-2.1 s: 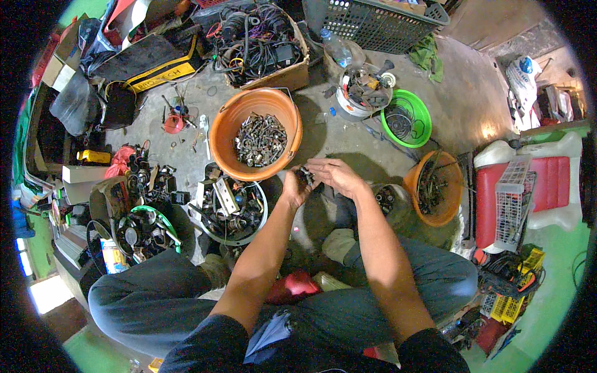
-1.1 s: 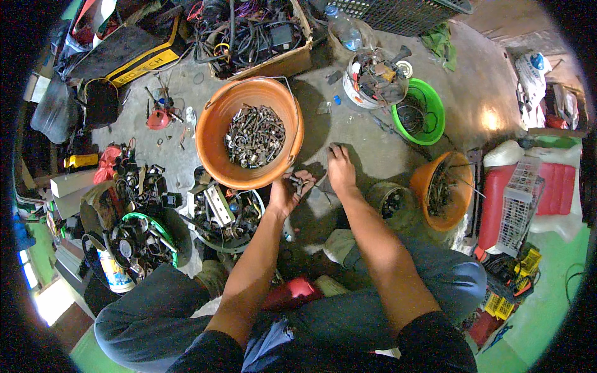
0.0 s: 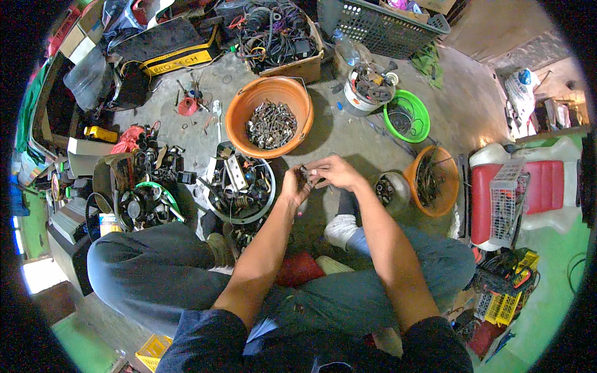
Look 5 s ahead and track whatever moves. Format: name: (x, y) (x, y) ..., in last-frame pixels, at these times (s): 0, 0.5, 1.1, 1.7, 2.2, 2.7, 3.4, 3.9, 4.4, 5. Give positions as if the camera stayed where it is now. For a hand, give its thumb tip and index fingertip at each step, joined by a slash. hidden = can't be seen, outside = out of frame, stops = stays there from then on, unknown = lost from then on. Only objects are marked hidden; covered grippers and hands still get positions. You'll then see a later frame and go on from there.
handful of small metal parts and wire: (303, 174) (291, 178) (292, 179) (298, 175) (298, 166) (310, 165) (319, 157) (319, 163) (319, 165) (287, 155)
left hand: (299, 165)/(311, 163) (286, 167)/(298, 166) (287, 168)/(301, 167) (291, 164)/(308, 160) (288, 154)/(302, 147) (300, 153)/(316, 151) (314, 143)/(329, 146) (314, 150)/(329, 150) (306, 152)/(326, 150) (273, 131)/(297, 129)
right hand: (315, 171)/(309, 168) (333, 187)/(334, 182) (330, 187)/(332, 181) (337, 159)/(338, 150) (315, 171)/(315, 169) (349, 144)/(352, 139) (348, 133)/(350, 123) (348, 144)/(347, 137) (351, 131)/(354, 128) (304, 120)/(293, 109)

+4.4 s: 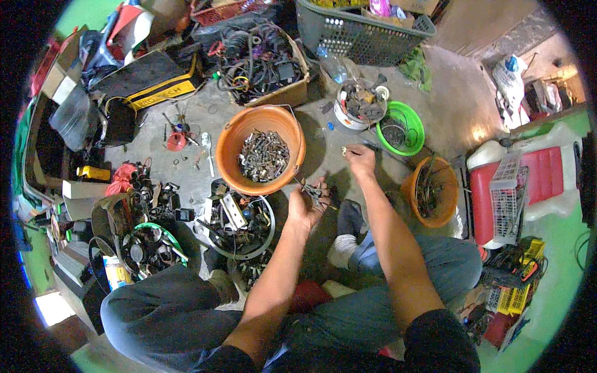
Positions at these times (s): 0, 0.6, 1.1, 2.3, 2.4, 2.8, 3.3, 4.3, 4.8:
handful of small metal parts and wire: (313, 193) (280, 198) (231, 211) (204, 191) (204, 190) (230, 189) (336, 196) (364, 222) (362, 228)
round metal cap: hidden hidden hidden (258, 121) (259, 119) (293, 145) (468, 183) hidden hidden
left hand: (299, 181)/(318, 178) (262, 175)/(286, 170) (215, 187)/(233, 180) (190, 165)/(219, 158) (190, 165)/(219, 157) (217, 159)/(249, 154) (339, 168)/(359, 171) (374, 207)/(383, 193) (365, 213)/(372, 209)
right hand: (341, 151)/(344, 147) (292, 178)/(279, 167) (228, 218)/(216, 207) (272, 103)/(260, 111) (273, 103)/(261, 111) (326, 127)/(307, 127) (468, 180)/(466, 178) (416, 209)/(416, 200) (381, 228)/(381, 216)

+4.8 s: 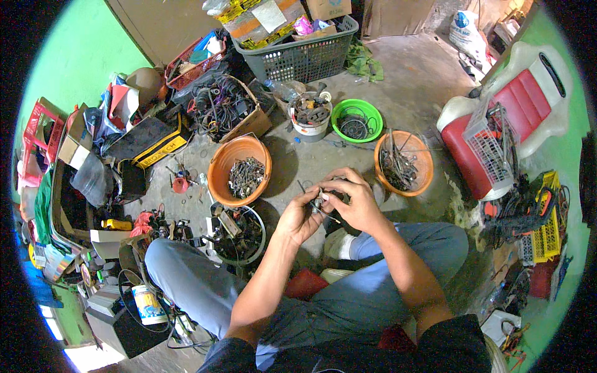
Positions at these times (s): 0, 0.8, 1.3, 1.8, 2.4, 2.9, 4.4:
handful of small metal parts and wire: (318, 202) (316, 201) (242, 184) (194, 189) (185, 185) (189, 186) (192, 185)
left hand: (315, 189)/(323, 185) (312, 184)/(325, 176) (241, 166)/(247, 147) (181, 172)/(198, 159) (178, 175)/(189, 155) (181, 177)/(192, 159) (183, 171)/(192, 160)
right hand: (328, 196)/(325, 186) (378, 155)/(378, 150) (283, 110)/(284, 109) (226, 142)/(226, 135) (188, 164)/(182, 160) (196, 185)/(188, 176) (189, 181)/(186, 171)

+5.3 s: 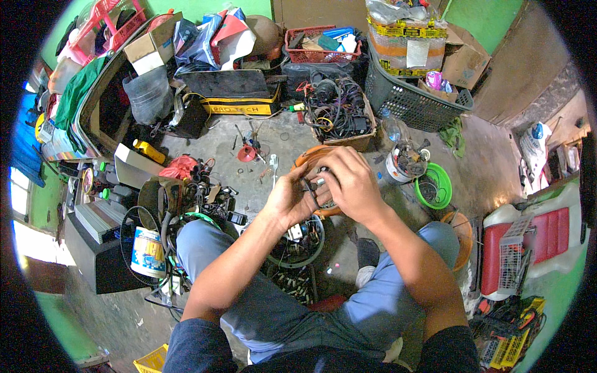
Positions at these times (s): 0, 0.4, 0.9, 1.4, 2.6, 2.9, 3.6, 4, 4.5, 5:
handful of small metal parts and wire: (310, 186) (294, 181) (289, 180) (291, 181) (293, 183) (289, 186) (269, 239) (266, 233) (284, 230) (334, 258)
small silver metal sleeve: (321, 181) (341, 155) (339, 160) (340, 163) (319, 169) (326, 162) (303, 208) (307, 224) (325, 229) (382, 241)
left hand: (305, 165)/(323, 163) (296, 165)/(310, 159) (289, 160)/(297, 167) (295, 162)/(302, 167) (307, 168)/(313, 172) (293, 168)/(305, 168) (272, 233)/(273, 230) (275, 232)/(271, 228) (289, 230)/(287, 224) (338, 263)/(338, 253)
right hand: (325, 176)/(324, 164) (343, 154)/(348, 150) (340, 158)/(343, 155) (341, 163)/(343, 156) (323, 171)/(325, 162) (328, 162)/(333, 158) (301, 208)/(304, 205) (306, 223)/(305, 219) (324, 226)/(322, 223) (378, 240)/(380, 236)

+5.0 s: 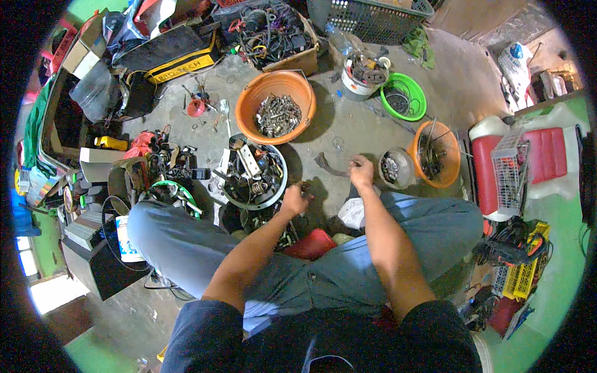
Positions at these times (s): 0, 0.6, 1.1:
small silver metal sleeve: (354, 164) (320, 187) (331, 169)
left hand: (309, 196)/(307, 186) (297, 206)/(292, 194) (304, 191)/(300, 185)
right hand: (349, 164)/(351, 159) (316, 189)/(314, 185) (327, 168)/(327, 164)

